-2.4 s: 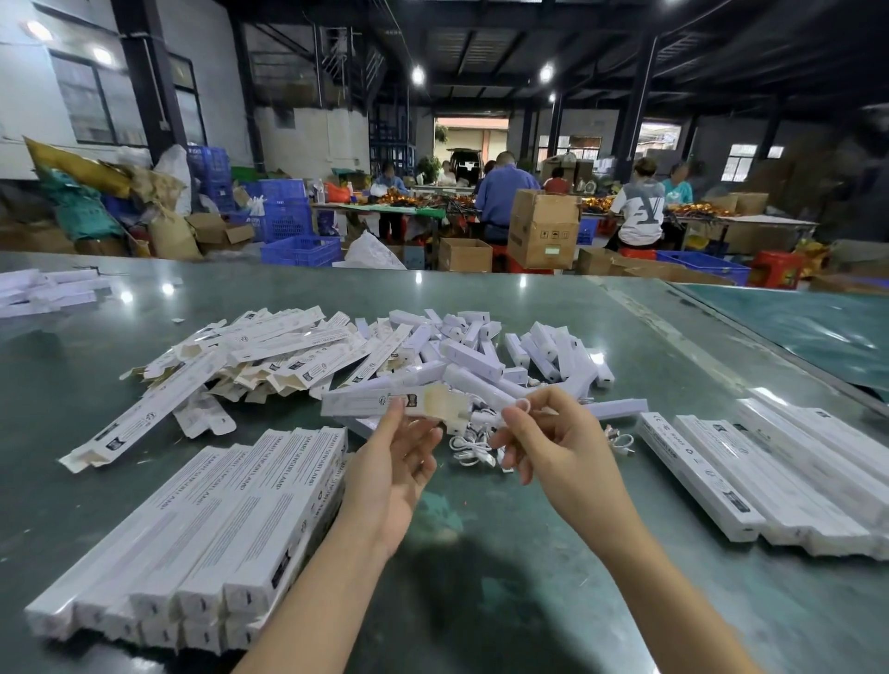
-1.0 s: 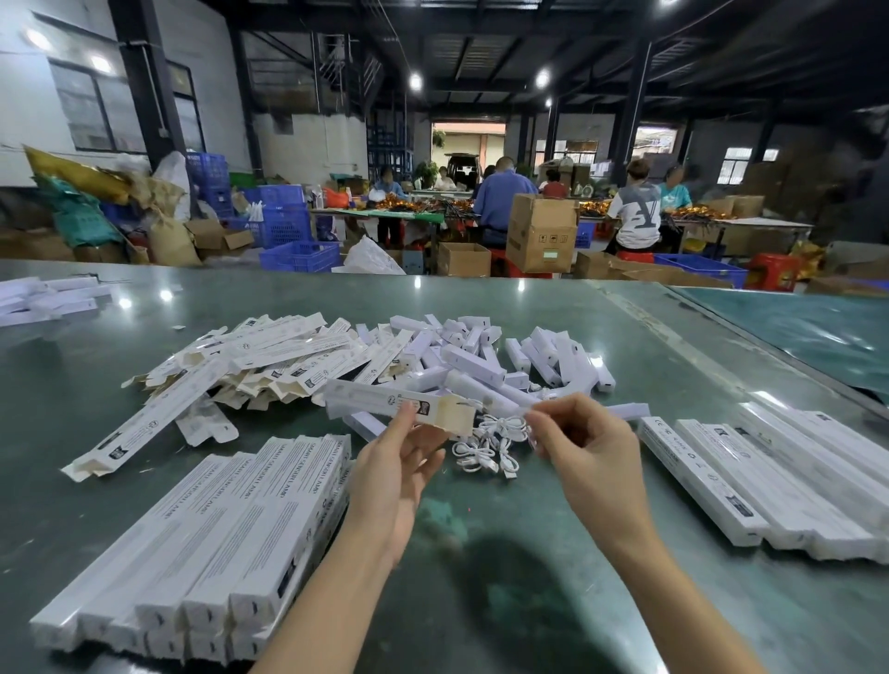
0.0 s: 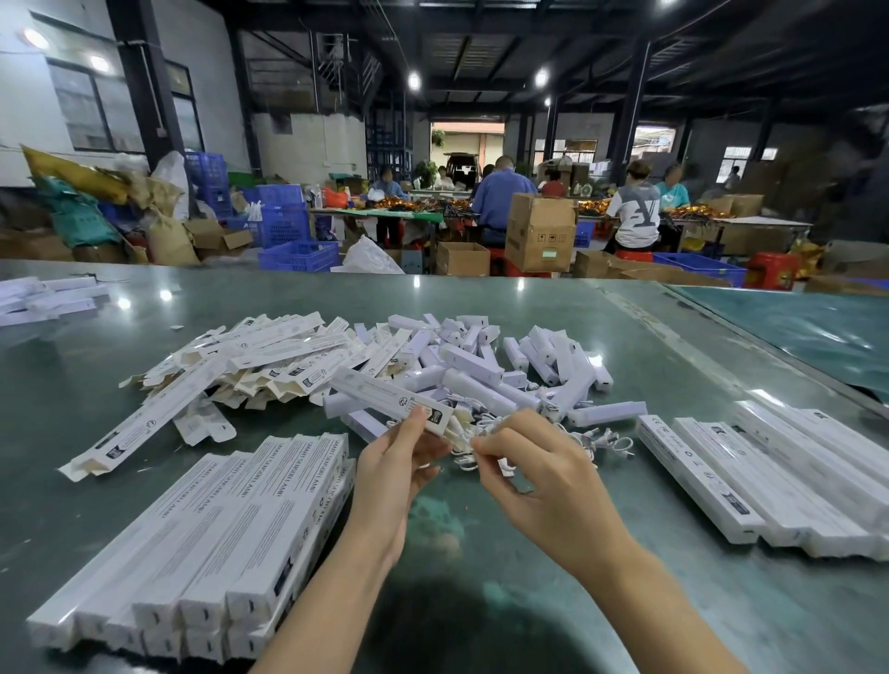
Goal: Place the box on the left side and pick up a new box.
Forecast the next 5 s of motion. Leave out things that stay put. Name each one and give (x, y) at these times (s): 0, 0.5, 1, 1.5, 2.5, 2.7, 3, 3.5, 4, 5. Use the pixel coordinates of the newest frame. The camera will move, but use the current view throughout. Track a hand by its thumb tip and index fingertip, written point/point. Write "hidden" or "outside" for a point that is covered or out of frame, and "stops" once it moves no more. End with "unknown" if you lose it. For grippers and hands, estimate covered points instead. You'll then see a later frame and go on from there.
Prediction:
long white printed carton: (393, 400) (395, 405) (389, 404) (412, 399) (419, 406) (421, 406) (425, 410) (428, 412) (415, 400) (421, 399)
left hand: (424, 411)/(443, 423) (415, 405)/(424, 424) (417, 402)/(424, 425) (437, 410)/(457, 426) (454, 414)/(477, 423) (456, 418)/(481, 428) (455, 416)/(483, 425) (460, 418)/(480, 426) (454, 417)/(468, 417) (456, 422)/(470, 416)
right hand: (486, 446)/(486, 455) (499, 439)/(500, 442) (502, 445)/(505, 450) (495, 448)/(501, 459) (481, 451)/(473, 431) (489, 446)/(478, 425) (484, 437)/(495, 415) (491, 430)/(493, 428) (484, 432)/(491, 417) (488, 438)/(488, 428)

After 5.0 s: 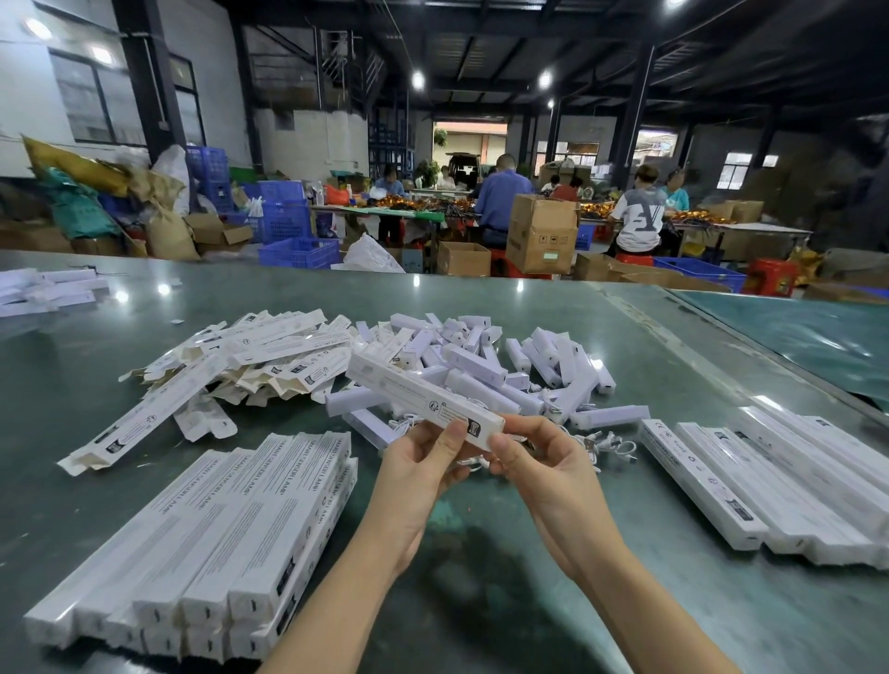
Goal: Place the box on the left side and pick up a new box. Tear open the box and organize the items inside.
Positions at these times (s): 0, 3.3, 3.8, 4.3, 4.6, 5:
long white printed carton: (426, 399) (184, 511) stops
long white printed carton: hidden hidden hidden (382, 403) (448, 407) (476, 500)
right hand: (494, 440)/(493, 430) (265, 409)/(275, 398) (271, 373)/(294, 375) (403, 539)/(387, 498) (455, 492)/(443, 496) (543, 486)/(519, 442)

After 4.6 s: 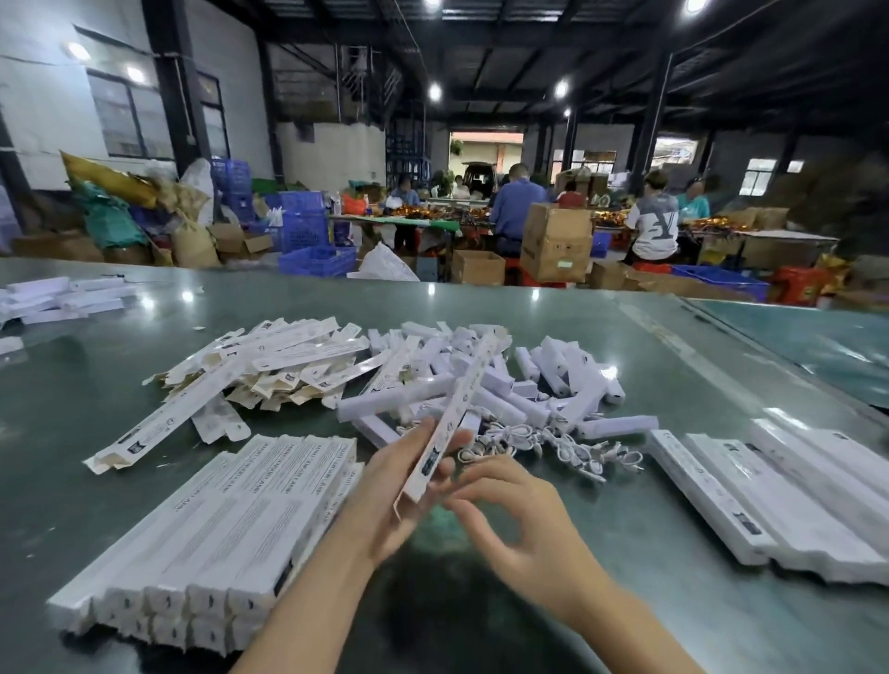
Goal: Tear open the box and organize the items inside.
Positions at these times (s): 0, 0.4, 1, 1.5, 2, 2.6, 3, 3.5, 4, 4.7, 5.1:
long white printed carton: (451, 414) (478, 507) (454, 451) (440, 436) (413, 433) (418, 431) (420, 428) (425, 422) (428, 423) (470, 437) (464, 428)
left hand: (435, 417)/(463, 428) (487, 498)/(500, 476) (486, 458)/(494, 425) (441, 428)/(459, 424) (443, 437)/(461, 439) (449, 449)/(463, 452) (450, 447)/(459, 444) (450, 440)/(450, 431) (451, 446)/(451, 435) (414, 454)/(426, 408) (473, 435)/(485, 472)
right hand: (455, 498)/(443, 502) (545, 495)/(522, 450) (519, 496)/(518, 425) (498, 487)/(513, 462) (475, 455)/(487, 456) (483, 474)/(482, 471) (484, 473)/(486, 465) (486, 470)/(491, 465) (484, 473)/(491, 469) (477, 459)/(529, 389) (474, 472)/(491, 443)

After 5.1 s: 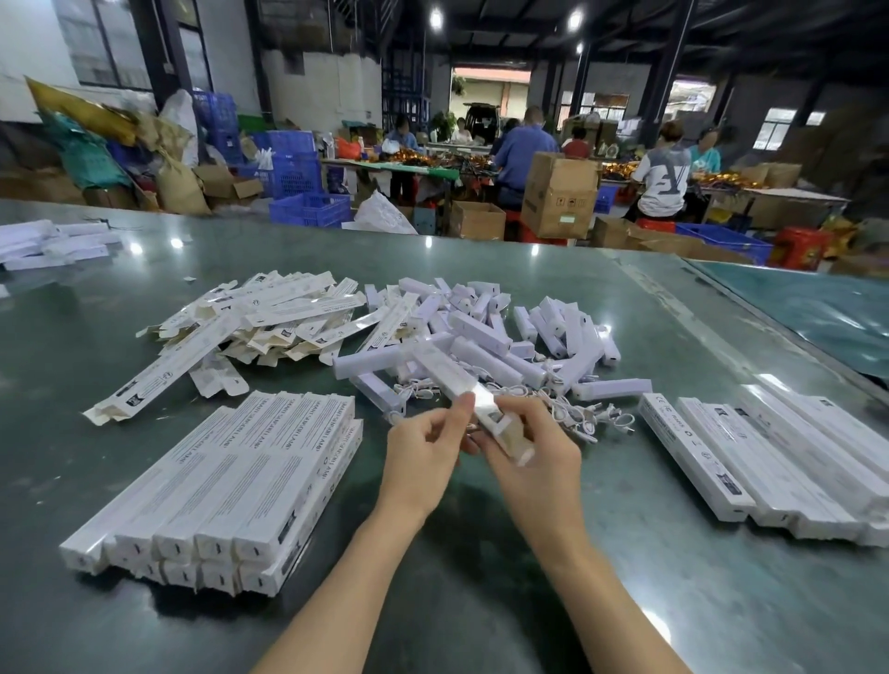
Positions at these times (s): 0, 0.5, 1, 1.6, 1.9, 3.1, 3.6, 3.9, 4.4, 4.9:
long white printed carton: (463, 389) (374, 360) (369, 366) (378, 363) (387, 365) (406, 363) (400, 383) (407, 382) (415, 384) (406, 385)
white bar lamp: hidden (465, 386) (495, 356) (497, 418) (511, 407) (522, 415) (498, 398) hidden hidden hidden
left hand: (471, 396)/(481, 431) (410, 375)/(400, 384) (401, 376)/(385, 386) (417, 374)/(406, 387) (425, 379)/(415, 387) (453, 393)/(435, 367) (443, 386)/(448, 388) (452, 389)/(461, 392) (453, 387)/(459, 393) (440, 386)/(447, 397)
right hand: (471, 432)/(489, 405) (460, 389)/(470, 374) (517, 345)/(511, 366) (537, 392)/(514, 412) (555, 388)/(529, 402) (560, 399)/(545, 412) (521, 389)/(506, 406) (484, 401)/(474, 405) (534, 379)/(511, 397) (502, 431)/(508, 421)

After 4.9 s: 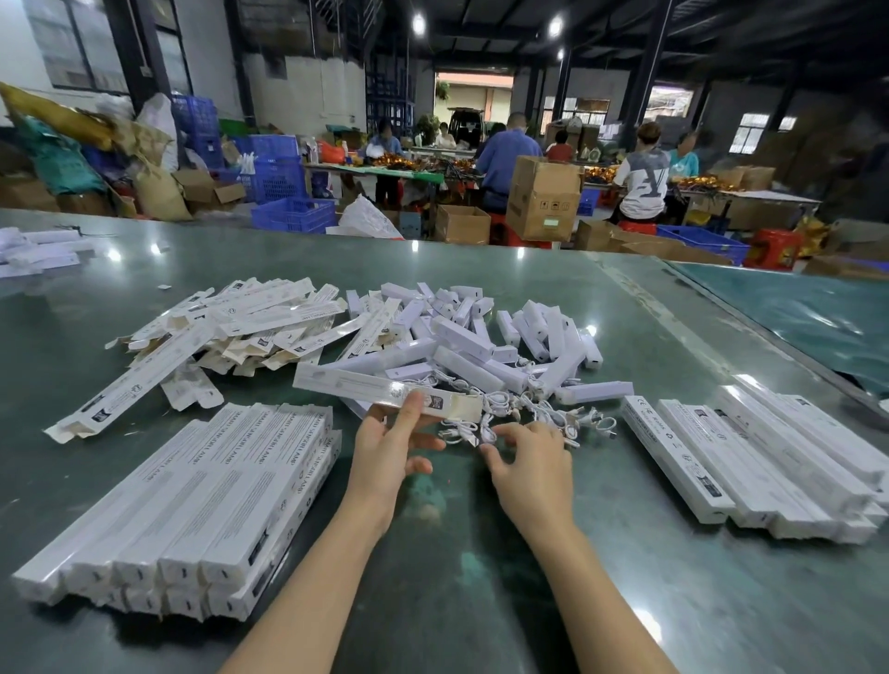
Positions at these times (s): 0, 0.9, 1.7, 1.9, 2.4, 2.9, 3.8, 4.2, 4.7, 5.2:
long white printed carton: (385, 393) (385, 391) (366, 376) (378, 379) (366, 384) (398, 388) (390, 388) (395, 392) (385, 383) (390, 387)
coiled white USB cable: (497, 441) (459, 430) (486, 394) (464, 390) (456, 407) (468, 416) hidden hidden hidden hidden
left hand: (420, 393)/(428, 404) (402, 382)/(435, 407) (352, 372)/(377, 380) (362, 373)/(382, 383) (391, 384)/(410, 389) (427, 396)/(442, 401) (423, 394)/(442, 400) (433, 399)/(457, 407) (431, 400)/(443, 396) (429, 399)/(445, 401)
right hand: (484, 438)/(490, 427) (454, 438)/(461, 436) (486, 404)/(486, 412) (475, 400)/(472, 403) (465, 412)/(468, 425) (468, 415)/(466, 424) (457, 430)/(458, 404) (463, 421)/(464, 416) (456, 420)/(464, 402) (465, 417)/(464, 401)

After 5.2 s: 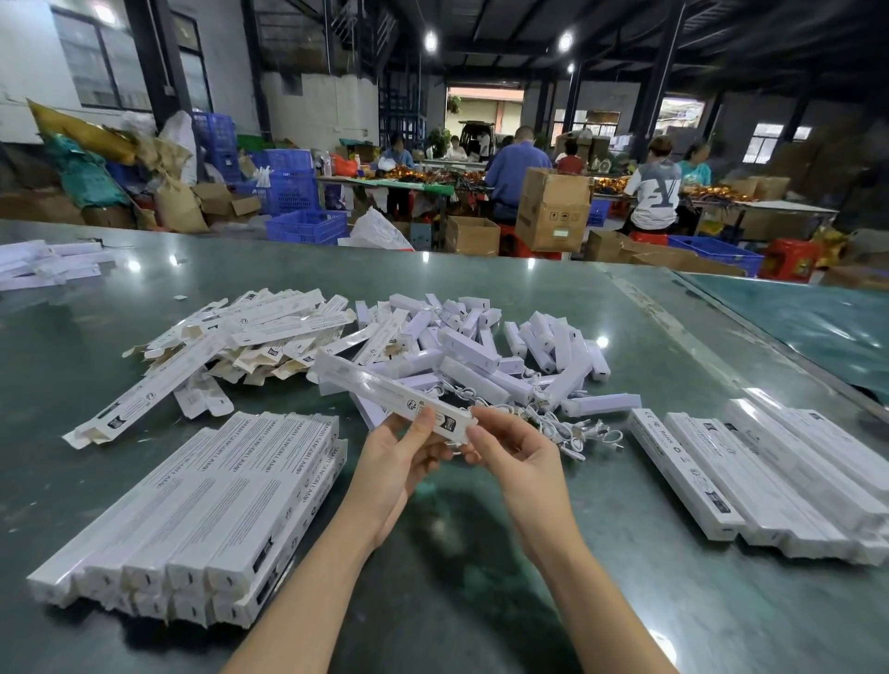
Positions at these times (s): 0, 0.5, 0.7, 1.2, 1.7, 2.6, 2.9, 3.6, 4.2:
long white printed carton: (394, 397) (401, 396) (404, 400) (450, 418) (467, 423) (490, 425) (490, 428) (484, 429) (479, 433)
left hand: (433, 410)/(449, 413) (439, 419)/(452, 417) (453, 425)/(458, 411) (381, 389)/(386, 390) (399, 400)/(411, 381) (411, 401)/(426, 382) (426, 420)/(416, 387) (425, 421)/(415, 385) (403, 400)/(431, 384)
right hand: (469, 429)/(468, 413) (466, 439)/(469, 419) (475, 427)/(466, 411) (509, 434)/(507, 421) (522, 417)/(519, 415) (535, 422)/(528, 418) (542, 432)/(522, 430) (539, 437)/(515, 433) (523, 438)/(506, 435)

